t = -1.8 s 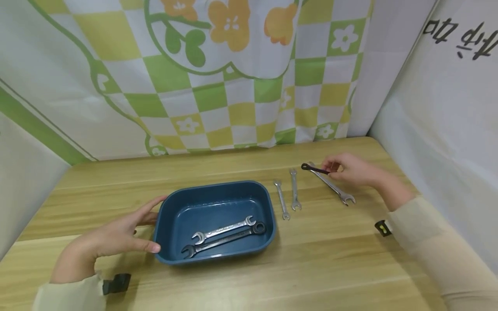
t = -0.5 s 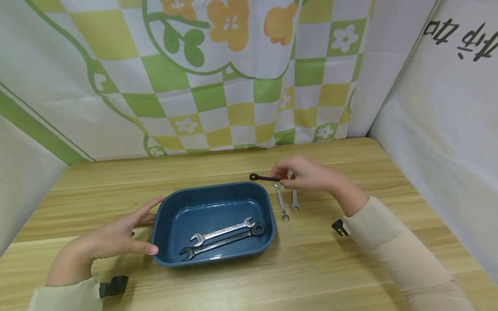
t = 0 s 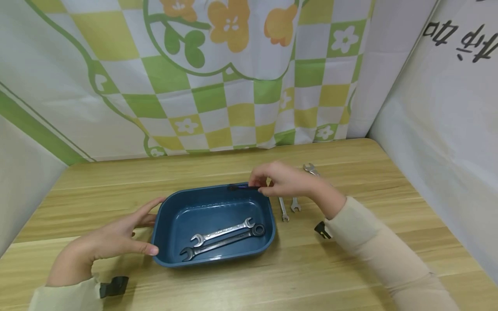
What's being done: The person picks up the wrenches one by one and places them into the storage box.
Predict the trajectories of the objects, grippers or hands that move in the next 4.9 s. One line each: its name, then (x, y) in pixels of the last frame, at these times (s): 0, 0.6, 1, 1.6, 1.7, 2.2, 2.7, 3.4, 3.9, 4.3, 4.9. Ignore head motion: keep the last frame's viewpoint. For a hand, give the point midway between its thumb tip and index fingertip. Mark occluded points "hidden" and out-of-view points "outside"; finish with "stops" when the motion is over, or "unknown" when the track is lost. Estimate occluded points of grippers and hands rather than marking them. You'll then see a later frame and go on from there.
purple wrench: (255, 187) (232, 202) (224, 211) (222, 218) (222, 218) (225, 221) (227, 224) stops
right hand: (249, 189) (226, 202) (218, 211) (217, 217) (217, 217) (220, 220) (221, 221) (221, 220) (220, 220) (228, 210) (261, 188)

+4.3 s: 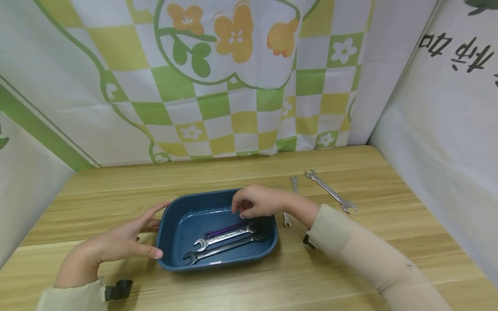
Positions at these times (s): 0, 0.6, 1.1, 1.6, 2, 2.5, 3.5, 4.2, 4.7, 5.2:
right hand: (231, 214) (264, 193) (295, 180) (311, 180) (313, 187) (316, 190) (323, 187) (326, 192) (327, 192) (324, 190)

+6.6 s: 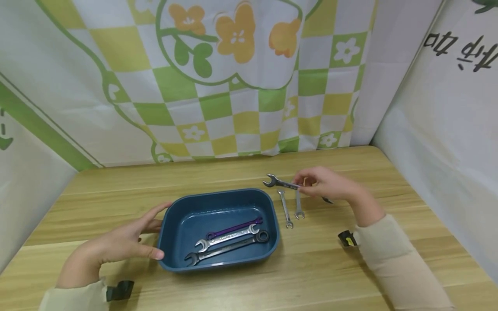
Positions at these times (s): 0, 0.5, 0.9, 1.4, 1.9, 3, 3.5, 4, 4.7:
large silver open-end wrench: (298, 187) (270, 193) (246, 201) (225, 212) (224, 223) (230, 225) stops
right hand: (288, 187) (262, 194) (240, 202) (220, 213) (218, 223) (221, 224) (222, 219) (263, 198) (289, 198)

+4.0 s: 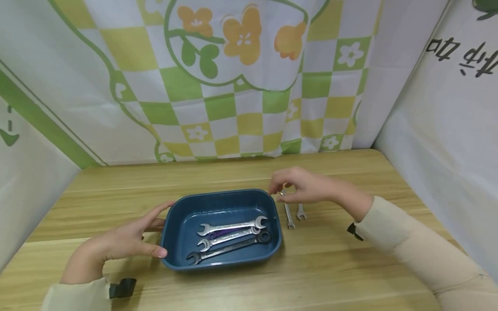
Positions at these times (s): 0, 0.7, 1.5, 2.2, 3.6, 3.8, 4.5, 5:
medium silver open-end wrench: (300, 206) (300, 198) (305, 199) (315, 205) (316, 200) (313, 197) (300, 195) (286, 192)
right hand: (266, 198) (292, 199) (297, 206) (302, 209) (300, 200) (297, 198) (285, 195) (270, 194)

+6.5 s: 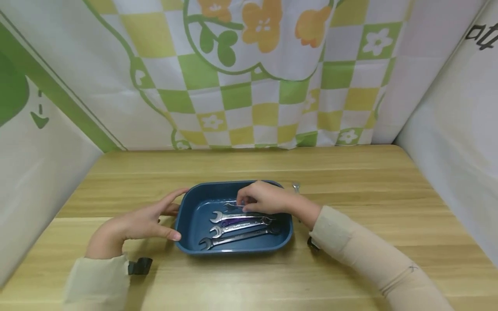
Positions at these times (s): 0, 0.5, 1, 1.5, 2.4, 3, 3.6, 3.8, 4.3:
small thin silver wrench: (296, 189) (296, 189) (296, 189) (296, 189) (296, 189) (296, 189) (296, 189) (296, 189) (300, 208)
right hand: (233, 208) (234, 209) (234, 209) (235, 210) (242, 203) (277, 183) (292, 192) (294, 196) (292, 203)

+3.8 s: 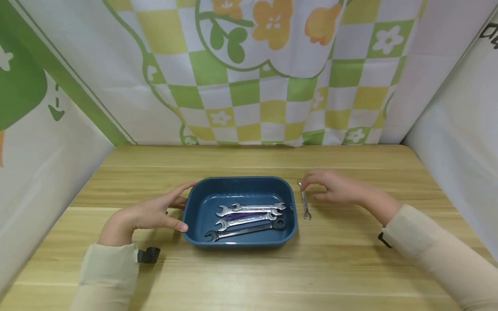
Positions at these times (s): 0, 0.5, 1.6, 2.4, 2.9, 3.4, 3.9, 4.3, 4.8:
small thin silver wrench: (304, 200) (305, 201) (313, 204) (318, 207) (321, 205) (322, 202) (316, 198) (313, 192) (312, 186)
right hand: (299, 193) (297, 200) (303, 205) (310, 206) (311, 205) (310, 203) (306, 199) (302, 193) (300, 187)

